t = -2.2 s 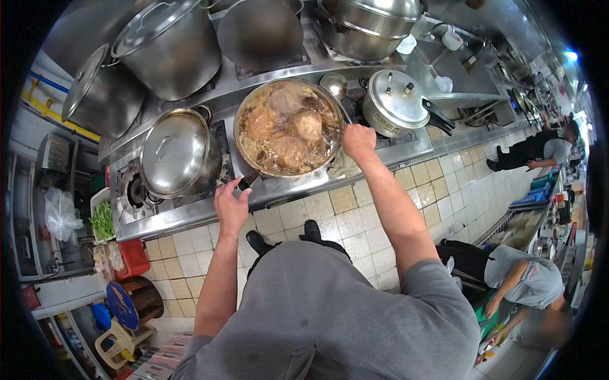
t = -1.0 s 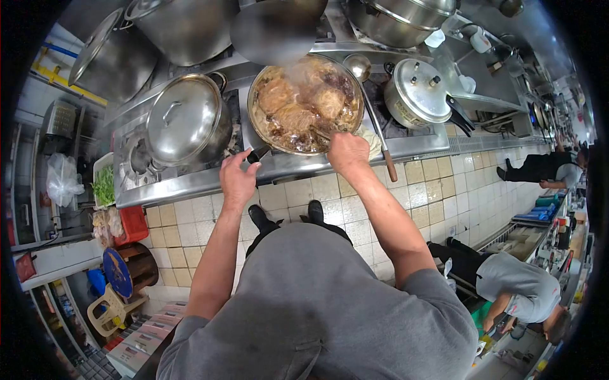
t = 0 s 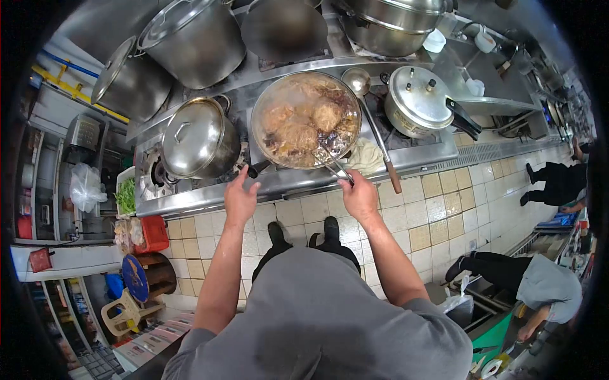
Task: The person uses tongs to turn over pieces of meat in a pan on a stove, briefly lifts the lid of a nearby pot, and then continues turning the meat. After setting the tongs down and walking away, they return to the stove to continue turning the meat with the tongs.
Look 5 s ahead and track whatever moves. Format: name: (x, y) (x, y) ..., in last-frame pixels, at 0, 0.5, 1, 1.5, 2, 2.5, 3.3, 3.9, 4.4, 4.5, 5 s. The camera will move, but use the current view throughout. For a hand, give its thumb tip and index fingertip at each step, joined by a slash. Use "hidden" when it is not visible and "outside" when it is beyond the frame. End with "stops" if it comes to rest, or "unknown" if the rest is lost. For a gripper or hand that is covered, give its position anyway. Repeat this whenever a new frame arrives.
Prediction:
metal tongs: (336, 166) (378, 217) (380, 309) (375, 297) (367, 309) (360, 295) (380, 274) (408, 235) (414, 243) (419, 245) (407, 272)
domed steel pot lid: (192, 137) (192, 137) (192, 137) (192, 137) (192, 137) (192, 137) (192, 137) (192, 137) (192, 134) (194, 133) (164, 138)
left hand: (257, 183)/(248, 165) (232, 280)/(226, 277) (225, 311)/(221, 304) (220, 293)/(218, 288) (229, 307)/(227, 304) (231, 304)/(228, 299) (238, 297)/(234, 294) (267, 280)/(260, 276) (174, 140)/(170, 137) (174, 132)/(172, 130) (136, 134)/(135, 133)
right hand: (342, 179)/(347, 170) (365, 230)/(370, 236) (366, 309)/(372, 312) (373, 304)/(367, 300) (366, 310)/(359, 319) (359, 296)/(354, 305) (379, 275)/(375, 287) (406, 238)/(406, 250) (411, 243)/(409, 257) (415, 245)/(411, 258) (403, 271)/(401, 282)

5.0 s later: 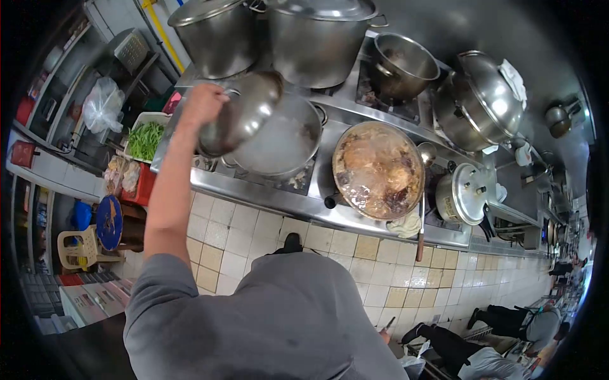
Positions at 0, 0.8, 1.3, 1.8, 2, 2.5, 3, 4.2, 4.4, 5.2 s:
metal tongs: (389, 325) (412, 322) (400, 340) (422, 337) (444, 284) (423, 234) (393, 193) (401, 194) (396, 196) (388, 210)
domed steel pot lid: (240, 113) (210, 112) (271, 133) stops
left hand: (225, 95)/(221, 92) (192, 103)/(189, 96) (268, 119)/(269, 115) (275, 127)/(277, 120) (298, 147)/(294, 137) (338, 206)/(335, 191) stops
right hand: (386, 322)/(380, 331) (415, 316)/(402, 324) (397, 339)/(384, 344) (419, 332)/(418, 339) (434, 291)/(436, 291) (429, 248)/(431, 240) (402, 202)/(400, 201) (413, 201)/(413, 198) (407, 208)/(407, 207) (399, 221)/(400, 221)

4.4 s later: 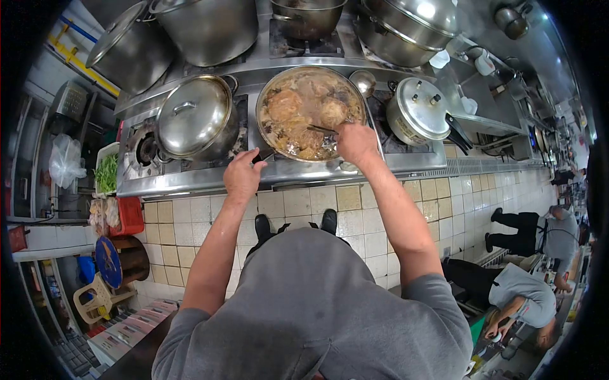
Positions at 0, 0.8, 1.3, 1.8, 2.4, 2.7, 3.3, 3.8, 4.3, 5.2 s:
metal tongs: (325, 130) (315, 147) (323, 158) (342, 148) (326, 146) (329, 145) (290, 129) (290, 113) (316, 106) (299, 102)
right hand: (342, 138)/(344, 138) (332, 154)/(334, 154) (334, 169)/(334, 167) (348, 162)/(348, 163) (341, 155)/(341, 155) (344, 157)/(346, 156) (303, 130)/(301, 125) (299, 122)/(300, 117) (323, 113)/(325, 115) (315, 112)/(317, 112)

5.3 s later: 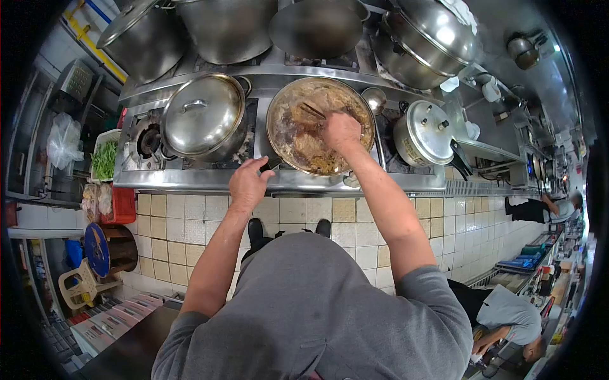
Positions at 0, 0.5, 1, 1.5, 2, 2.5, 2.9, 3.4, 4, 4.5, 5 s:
metal tongs: (315, 112) (323, 123) (322, 119) (344, 121) (366, 136) (371, 152) (375, 154) (364, 131) (363, 149) (361, 160) (353, 163)
right hand: (327, 125)/(330, 125) (329, 127)/(333, 129) (333, 133)/(333, 134) (349, 131)/(353, 131) (375, 147)/(377, 149) (381, 160)/(382, 161) (383, 166)/(385, 167) (371, 138)/(377, 141) (372, 164)/(375, 153) (369, 174)/(373, 164) (361, 176)/(365, 167)

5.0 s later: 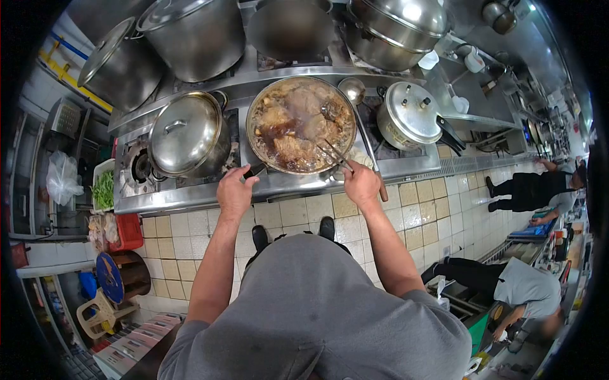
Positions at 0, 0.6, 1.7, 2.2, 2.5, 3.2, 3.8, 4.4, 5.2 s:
metal tongs: (336, 156) (330, 122) (341, 132) (322, 118) (331, 123) (339, 133) (335, 139) (351, 115) (319, 104)
small round piece of meat: (321, 128) (317, 129) (317, 129) (308, 124) (307, 125) (317, 124) stops
right hand: (345, 168)/(348, 159) (337, 128)/(347, 131) (350, 136)/(355, 136) (332, 119)/(339, 115) (340, 127)/(343, 123) (344, 143)/(346, 136) (340, 153)/(346, 144) (349, 120)/(352, 112) (330, 110)/(332, 104)

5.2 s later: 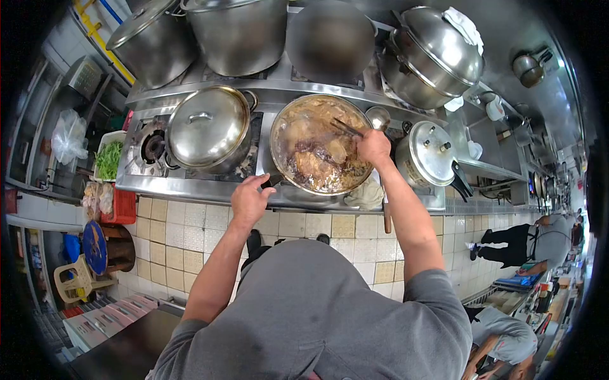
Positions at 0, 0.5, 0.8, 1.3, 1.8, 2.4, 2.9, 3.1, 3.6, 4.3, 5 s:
metal tongs: (347, 128) (356, 132) (361, 134) (358, 134) (348, 130) (352, 129) (346, 128) (361, 129) (362, 327) (373, 318) (344, 335)
right hand: (357, 136)/(359, 131) (365, 137)/(365, 140) (371, 138)/(369, 140) (367, 141)/(372, 140) (355, 141)/(359, 141) (364, 132)/(368, 131) (356, 134)/(360, 133) (367, 146)/(371, 144) (356, 329)/(354, 333) (368, 323)/(367, 325) (341, 335)/(335, 342)

